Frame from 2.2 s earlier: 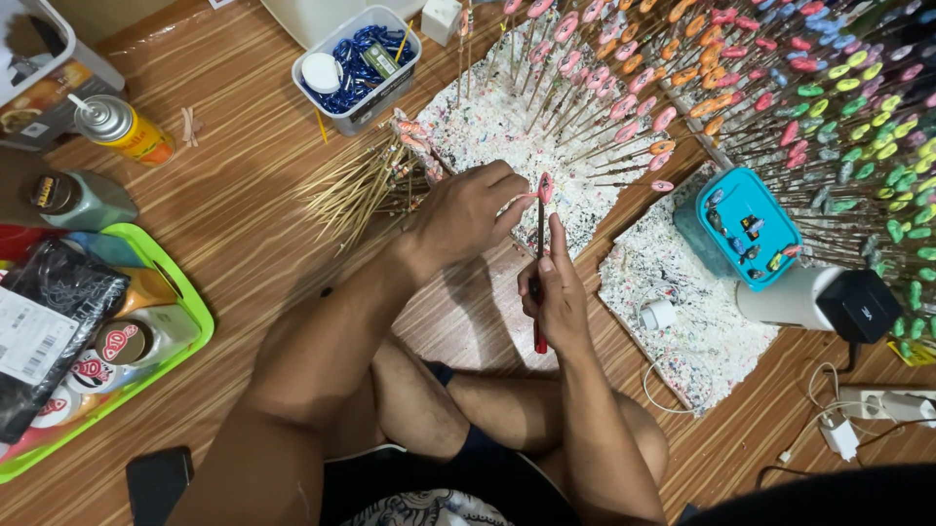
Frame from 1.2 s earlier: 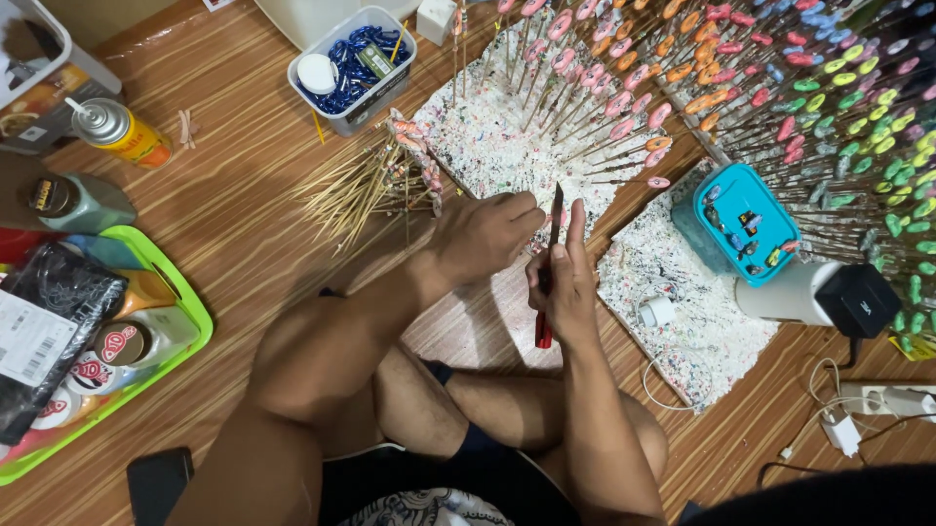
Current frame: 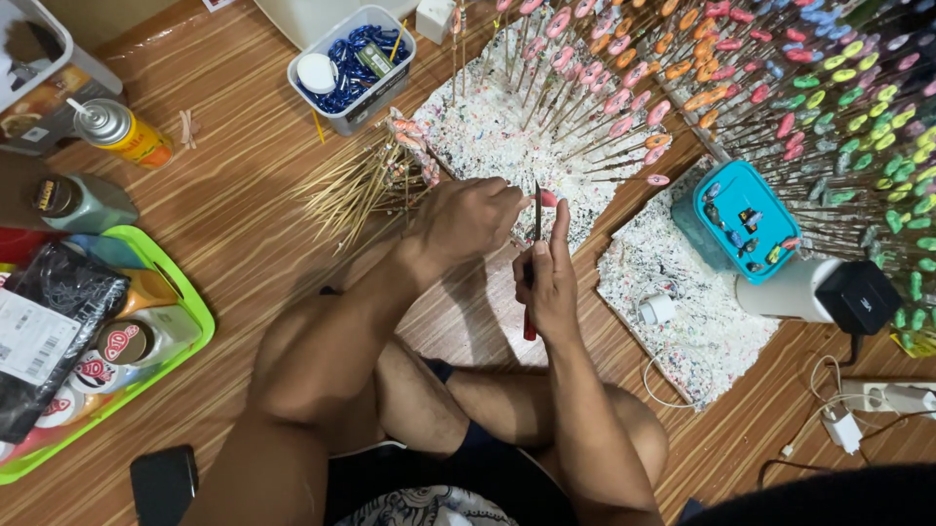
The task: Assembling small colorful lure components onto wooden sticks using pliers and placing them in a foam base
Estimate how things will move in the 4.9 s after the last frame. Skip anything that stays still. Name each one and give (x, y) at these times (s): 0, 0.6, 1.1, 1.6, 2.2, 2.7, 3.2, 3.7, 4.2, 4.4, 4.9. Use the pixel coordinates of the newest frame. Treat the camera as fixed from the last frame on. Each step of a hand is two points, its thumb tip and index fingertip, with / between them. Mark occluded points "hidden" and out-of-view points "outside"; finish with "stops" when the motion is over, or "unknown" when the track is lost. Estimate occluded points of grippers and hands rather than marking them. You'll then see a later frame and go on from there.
red-handled utility knife: (534, 263) (534, 264) (535, 268) (540, 269) (543, 266) (540, 265) (538, 265) (539, 262) (573, 254) stops
pink lure on a wooden stick: (546, 197) (537, 187) (534, 191) (541, 193) (556, 207) (552, 225) (546, 209) (546, 221) (558, 246) stops
left hand: (520, 200)/(507, 209) (510, 199)/(497, 208) (512, 199)/(494, 212) (511, 200)/(503, 210) (519, 214)/(515, 218) (520, 216)/(516, 222) (512, 222)/(503, 224) (518, 218)/(504, 219) (547, 259)/(555, 235) (547, 251)/(556, 245) (547, 252)/(559, 236)
right hand: (544, 245)/(564, 202) (545, 248)/(566, 204) (546, 249)/(565, 205) (549, 251)/(568, 205) (555, 245)/(569, 199) (554, 245)/(568, 198) (549, 248)/(565, 202) (548, 245)/(564, 199) (568, 240)/(561, 221) (563, 244)/(559, 224) (567, 242)/(555, 231)

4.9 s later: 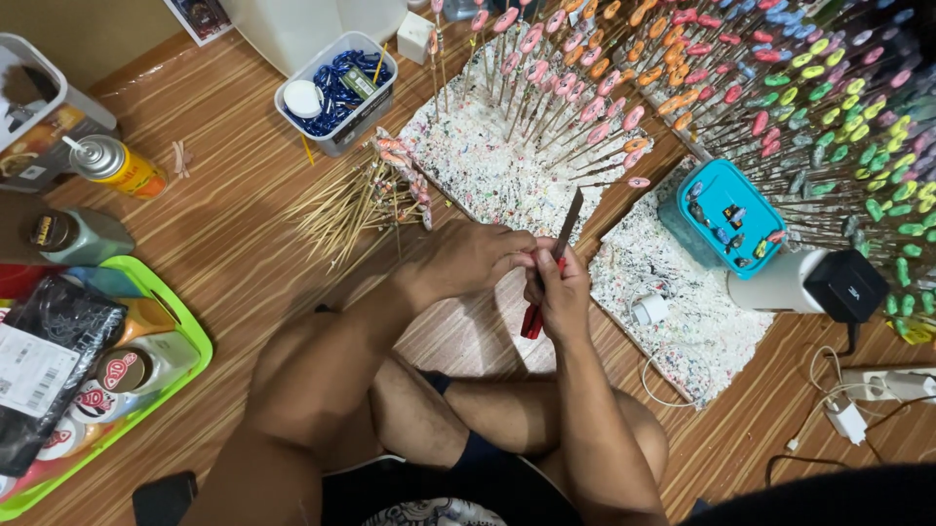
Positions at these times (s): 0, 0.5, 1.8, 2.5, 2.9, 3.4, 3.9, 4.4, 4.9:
red-handled utility knife: (556, 262) (558, 261) (570, 260) (575, 264) (563, 264) (570, 261) (528, 280) stops
pink lure on a wooden stick: (538, 254) (538, 252) (543, 242) (545, 248) (535, 248) (539, 247) (519, 210) (523, 206) (540, 226)
left hand: (527, 263)/(538, 246) (526, 260)/(531, 252) (525, 250)/(524, 242) (535, 260)/(525, 252) (514, 256)/(520, 249) (521, 257)/(517, 252) (498, 220)/(502, 216) (500, 217)/(503, 214) (506, 234)/(510, 218)
right hand: (548, 252)/(537, 242) (551, 253)/(542, 245) (558, 249)/(551, 233) (557, 256)/(559, 237) (536, 260)/(543, 238) (547, 248)/(547, 236) (534, 268)/(536, 217) (530, 264)/(533, 218) (540, 258)/(546, 214)

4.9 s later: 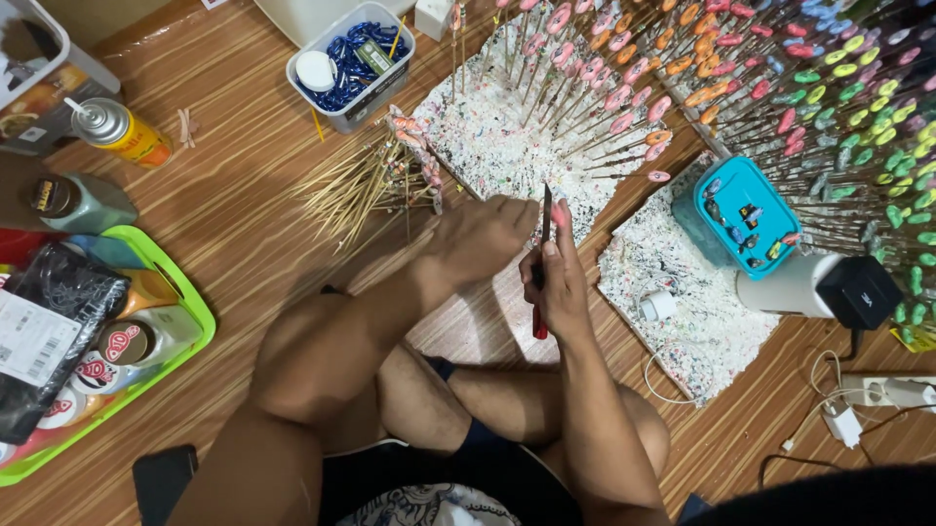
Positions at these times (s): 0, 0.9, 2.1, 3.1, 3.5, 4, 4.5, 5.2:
red-handled utility knife: (543, 260) (548, 259) (594, 254) (595, 246) (596, 228) (607, 219) (615, 217) (593, 239)
pink lure on a wooden stick: (557, 213) (559, 226) (470, 179) hidden hidden hidden hidden hidden
left hand: (521, 219)/(527, 204) (529, 230)/(530, 222) (444, 196)/(440, 192) (425, 200)/(420, 196) (495, 157)/(498, 140) (598, 113)/(597, 78) (592, 94)/(584, 81) (542, 239)/(545, 223)
right hand: (556, 245)/(564, 200) (563, 237)/(568, 198) (584, 237)/(583, 217) (572, 236)/(585, 211) (573, 235)/(604, 198) (586, 232)/(606, 190) (597, 227)/(618, 186) (568, 233)/(569, 218)

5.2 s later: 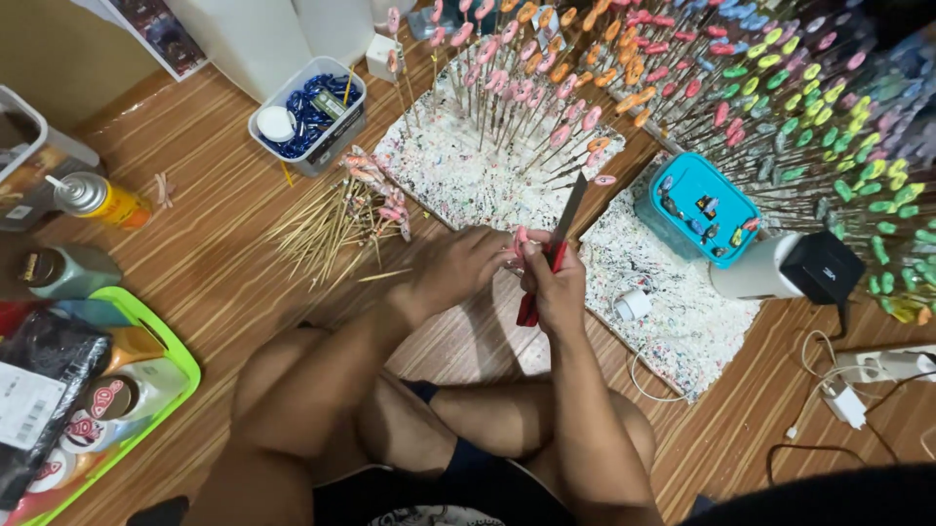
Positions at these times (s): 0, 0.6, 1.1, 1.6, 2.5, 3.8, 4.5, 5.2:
red-handled utility knife: (556, 250) (542, 268) (521, 284) (509, 292) (521, 282) (504, 282) (504, 282) (529, 276)
pink lure on a wooden stick: (521, 241) (505, 216) (503, 212) (499, 211) (527, 238) (508, 229) (498, 212) (506, 242)
left hand: (505, 255)/(506, 240) (489, 232)/(494, 220) (484, 229)/(486, 222) (479, 224)/(479, 219) (502, 249)/(492, 251) (481, 233)/(472, 243) (476, 231)/(464, 241) (483, 253)/(493, 252)
right hand: (531, 247)/(530, 232) (551, 260)/(534, 231) (532, 271)/(536, 225) (513, 277)/(516, 232) (532, 257)/(543, 215) (514, 263)/(528, 223) (512, 265)/(525, 222) (531, 263)/(526, 232)

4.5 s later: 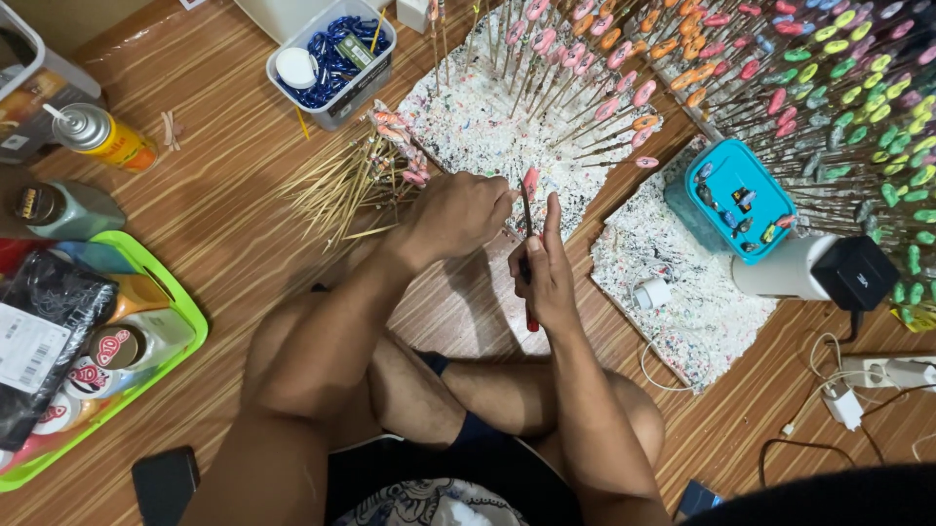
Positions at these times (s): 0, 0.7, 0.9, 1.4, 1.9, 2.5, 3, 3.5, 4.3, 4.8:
red-handled utility knife: (528, 256) (553, 251) (565, 248) (565, 247) (562, 247) (561, 246) (573, 247) (573, 242) (584, 240) (584, 242)
pink lure on a wooden stick: (529, 181) (536, 214) (549, 230) (549, 233) (547, 241) (553, 229) (565, 230) (566, 226) (569, 235) (564, 236)
left hand: (505, 200)/(491, 210) (511, 224)/(520, 224) (539, 260)/(538, 243) (529, 252)/(524, 247) (528, 254)/(520, 254) (538, 245)/(532, 245) (539, 223)/(534, 225) (540, 226)/(536, 228) (546, 244)/(555, 233) (549, 250)/(554, 229)
right hand: (538, 238)/(555, 194) (557, 238)/(554, 205) (557, 237)/(551, 217) (556, 235)/(549, 215) (551, 237)/(547, 215) (553, 235)/(546, 217) (561, 231)/(560, 218) (565, 228)/(560, 211) (583, 228)/(574, 212) (578, 231)/(570, 217)

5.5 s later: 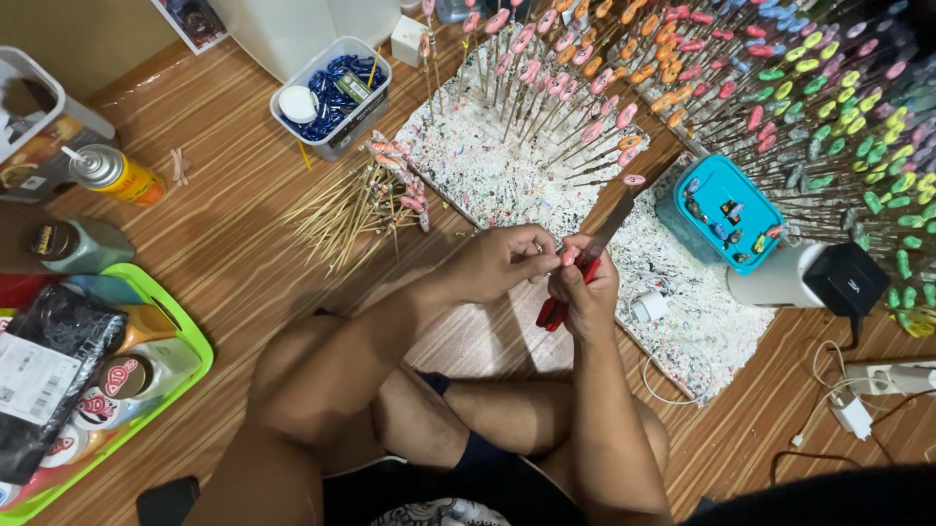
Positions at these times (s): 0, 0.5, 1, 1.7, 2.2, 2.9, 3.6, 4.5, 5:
red-handled utility knife: (588, 260) (578, 258) (574, 257) (540, 275) (528, 277) (536, 274) (559, 265) (570, 258) (577, 255)
pink lure on a wooden stick: (567, 256) (555, 251) (549, 244) (529, 215) (525, 205) (544, 226) (541, 243) (427, 192) hidden
left hand: (548, 260)/(555, 261) (537, 263)/(521, 265) (531, 258)/(527, 253) (505, 223)/(513, 210) (501, 218)/(504, 211) (510, 231)/(513, 223) (525, 249)/(523, 241) (402, 205)/(403, 209) (389, 198)/(392, 203)
right hand: (568, 264)/(571, 242) (553, 254)/(557, 244) (555, 247)/(555, 238) (548, 264)/(552, 216) (534, 265)/(538, 215) (546, 258)/(554, 213) (546, 250)/(544, 227) (554, 240)/(552, 228) (558, 241)/(564, 225)

